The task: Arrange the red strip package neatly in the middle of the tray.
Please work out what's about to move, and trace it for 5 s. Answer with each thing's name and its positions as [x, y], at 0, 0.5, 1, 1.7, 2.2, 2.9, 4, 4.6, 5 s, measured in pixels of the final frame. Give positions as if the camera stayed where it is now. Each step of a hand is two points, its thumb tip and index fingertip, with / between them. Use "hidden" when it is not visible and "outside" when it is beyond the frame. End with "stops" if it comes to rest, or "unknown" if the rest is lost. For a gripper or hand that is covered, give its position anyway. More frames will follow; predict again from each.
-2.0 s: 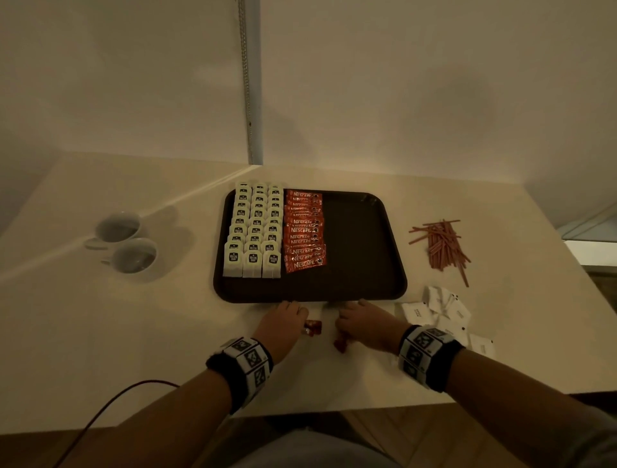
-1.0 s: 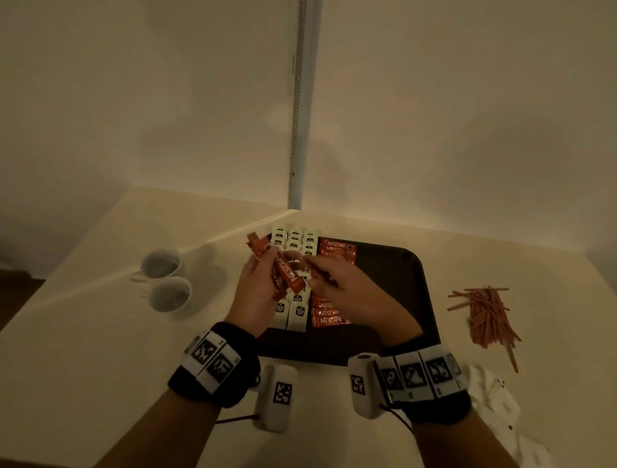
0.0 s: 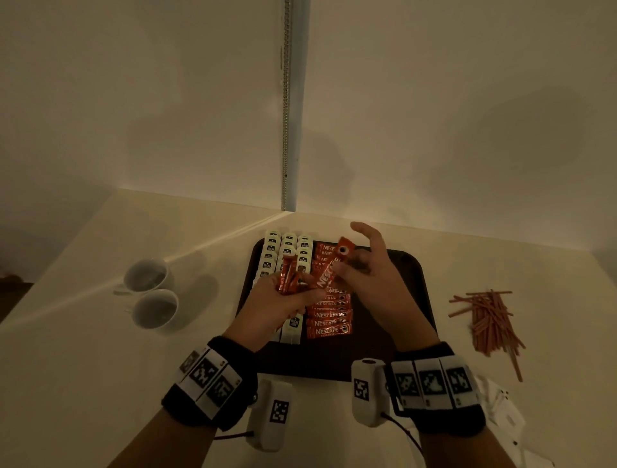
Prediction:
red Nescafe sachet: [335, 262] [306, 269] [309, 275] [328, 338] [326, 332] [324, 343] [319, 330] [318, 331] [324, 339]
red Nescafe sachet: [287, 274] [271, 249] [263, 272] [216, 297] [210, 299] [233, 302] [232, 300] [244, 303] [262, 291]
left hand: [320, 291]/[317, 284] [300, 256]/[296, 255] [292, 274]/[293, 276] [239, 291]/[243, 301] [235, 294]/[239, 301] [256, 310]/[259, 300] [253, 305]/[256, 299] [259, 308]/[259, 302] [290, 314]/[280, 288]
right hand: [334, 262]/[348, 225] [319, 280]/[308, 270] [333, 265]/[325, 259] [351, 340]/[348, 333] [345, 333]/[345, 327] [347, 327]/[356, 324] [320, 329]/[324, 315] [321, 335]/[325, 316] [297, 291]/[289, 285]

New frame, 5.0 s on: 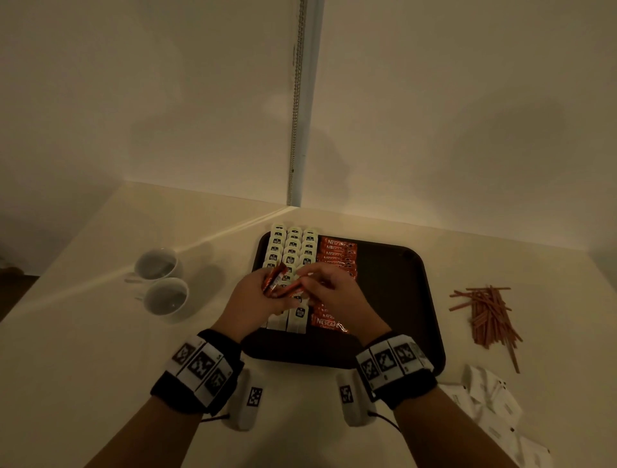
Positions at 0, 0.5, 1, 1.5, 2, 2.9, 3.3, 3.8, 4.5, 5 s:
red Nescafe sachet: [287, 287] [295, 286] [294, 283] [305, 284] [338, 315] [329, 327] [329, 330] stops
red Nescafe sachet: hidden hidden hidden hidden hidden hidden [266, 300] [291, 290] [295, 288] [317, 271]
red Nescafe sachet: [272, 278] [257, 271] [259, 268] [264, 267] [232, 287] [232, 310] [244, 302] [268, 269] [259, 249] [262, 268]
left hand: [299, 300]/[290, 276] [286, 279]/[289, 279] [289, 288]/[287, 273] [295, 283]/[292, 273] [253, 285]/[258, 291] [231, 318]/[237, 312] [263, 316]/[264, 307] [276, 273]/[288, 278] [296, 277]/[269, 272] [302, 287]/[276, 285]
right hand: [306, 279]/[298, 273] [313, 271]/[311, 276] [313, 279]/[305, 274] [328, 270]/[317, 267] [362, 314]/[352, 309] [350, 325]/[351, 319] [354, 322]/[358, 318] [309, 286]/[305, 282] [299, 289]/[297, 279] [317, 258]/[319, 252]

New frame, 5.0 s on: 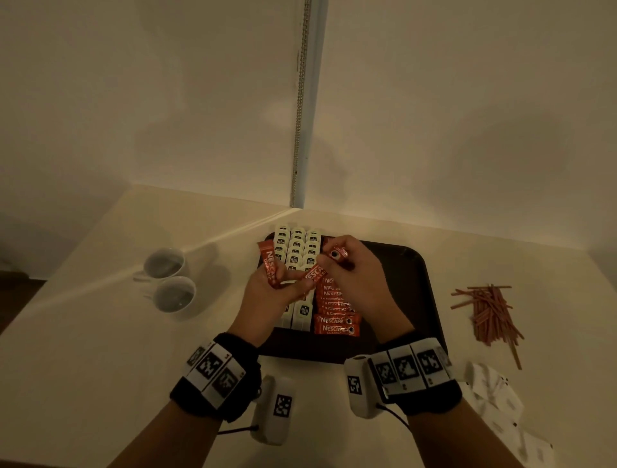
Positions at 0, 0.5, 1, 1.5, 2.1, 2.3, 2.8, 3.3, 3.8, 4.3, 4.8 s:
red Nescafe sachet: [322, 266] [316, 278] [320, 294] [334, 333] [334, 333] [332, 335] [338, 338] stops
red Nescafe sachet: [269, 263] [265, 274] [265, 272] [251, 286] [284, 291] [290, 301] [311, 286] [313, 287] [336, 290] [318, 291] [342, 318]
left hand: [307, 283]/[283, 280] [300, 288]/[281, 290] [298, 290]/[275, 289] [247, 273]/[258, 299] [273, 303]/[278, 291] [278, 306]/[282, 292] [305, 297]/[308, 283] [313, 287]/[313, 274] [311, 290]/[313, 287] [312, 294]/[316, 283] [257, 325]/[265, 318]
right hand: [322, 254]/[324, 248] [331, 258]/[327, 255] [345, 296]/[340, 290] [356, 336]/[353, 331] [357, 334]/[356, 329] [357, 333]/[359, 328] [335, 284]/[328, 278] [320, 294]/[325, 287] [335, 288]/[343, 269] [336, 288]/[327, 280] [373, 323]/[364, 317]

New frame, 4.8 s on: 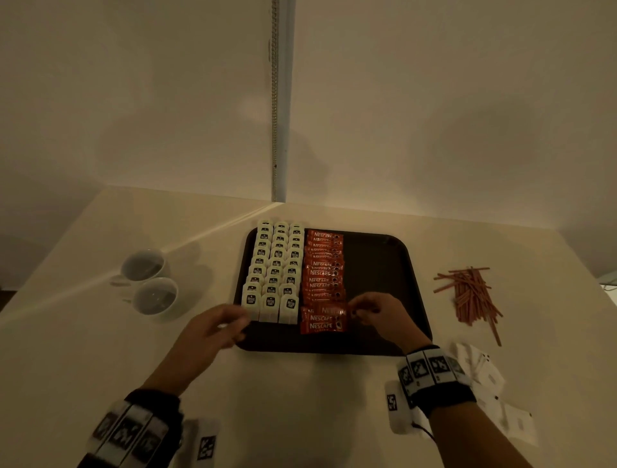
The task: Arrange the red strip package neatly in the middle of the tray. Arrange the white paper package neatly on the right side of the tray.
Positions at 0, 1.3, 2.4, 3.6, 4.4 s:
red Nescafe sachet: [327, 309] [323, 338] [328, 337] stops
pile of white sugar packets: [487, 391] [487, 391] [439, 396] [339, 408] [323, 408]
left hand: [241, 322]/[248, 314] [172, 383]/[184, 378] [396, 412]/[400, 361] [310, 452]/[349, 394] [306, 439]/[329, 401]
right hand: [358, 312]/[348, 306] [343, 336]/[350, 324] [420, 415]/[440, 357] [353, 435]/[356, 354] [360, 424]/[330, 359]

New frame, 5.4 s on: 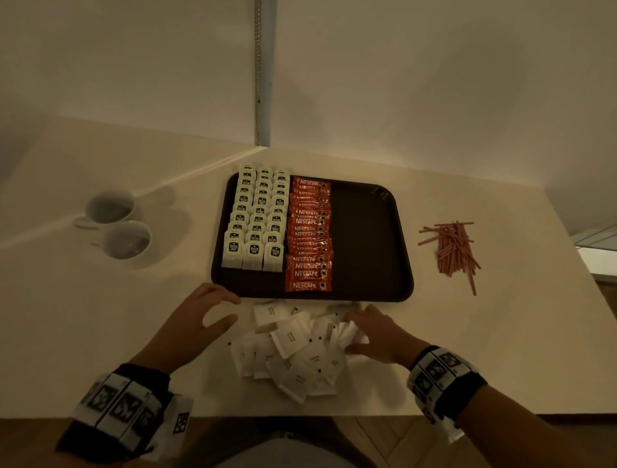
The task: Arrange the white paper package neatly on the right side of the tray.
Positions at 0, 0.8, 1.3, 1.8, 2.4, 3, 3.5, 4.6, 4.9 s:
stack of white sugar packets: [345, 334] [343, 212] [316, 149] [309, 150] [285, 144] [261, 152] [265, 154] [257, 168] [260, 169]
white sugar packet: hidden hidden hidden hidden [335, 143] [341, 190] [338, 189] [343, 162] [343, 162]
white sugar packet: hidden hidden hidden hidden hidden [274, 148] [281, 151] [361, 191] [357, 189]
left hand: [234, 319]/[242, 307] [341, 183]/[346, 165] [317, 129]/[334, 132] [323, 133]/[324, 119] [306, 145]/[304, 124] [275, 147]/[269, 136] [277, 155]/[273, 138] [263, 162]/[267, 154] [265, 165]/[267, 157]
right hand: [342, 349]/[339, 318] [345, 222]/[335, 203] [322, 132]/[325, 121] [344, 139]/[334, 134] [347, 147]/[345, 144] [349, 188]/[355, 183] [346, 183]/[355, 181] [371, 191]/[374, 191] [368, 191]/[373, 191]

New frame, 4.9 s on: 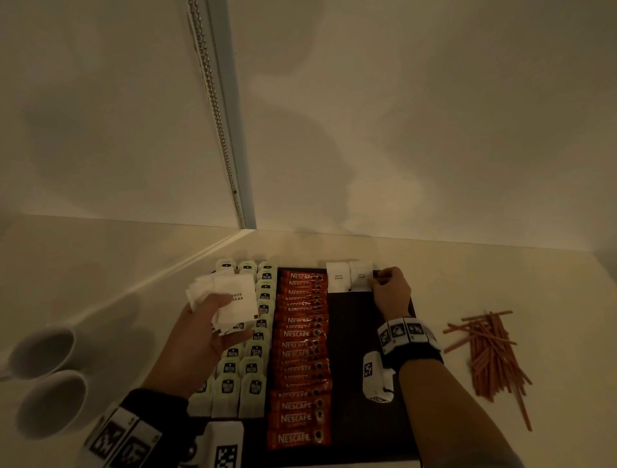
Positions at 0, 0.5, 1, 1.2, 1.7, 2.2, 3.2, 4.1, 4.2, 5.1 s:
stack of white sugar packets: [224, 300] [239, 284] [224, 299] [222, 302] [224, 303] [232, 290] [224, 298] [229, 290] [229, 299] [220, 301]
white sugar packet: [236, 297] [257, 284] [306, 283] [347, 292] [339, 284] stops
white sugar packet: hidden hidden [227, 304] [224, 306] [227, 305] [241, 292] [363, 282] [358, 288] stops
white sugar packet: hidden hidden hidden hidden hidden hidden [229, 294] [274, 289] [302, 281] [339, 287]
left hand: [231, 293]/[234, 280] [255, 280]/[250, 258] [229, 291]/[240, 276] [221, 297]/[234, 281] [217, 296]/[236, 280] [236, 283]/[238, 272] [222, 291]/[233, 282] [255, 293]/[254, 274] [237, 290]/[246, 275] [216, 294]/[235, 280]
right hand: [374, 279]/[381, 277] [307, 267]/[304, 269] [319, 289]/[311, 284] [356, 296]/[359, 289] [352, 285]/[358, 281] [312, 271]/[311, 275] [375, 284]/[376, 282] [279, 302]/[278, 293] [303, 293]/[296, 288] [351, 289]/[355, 285]

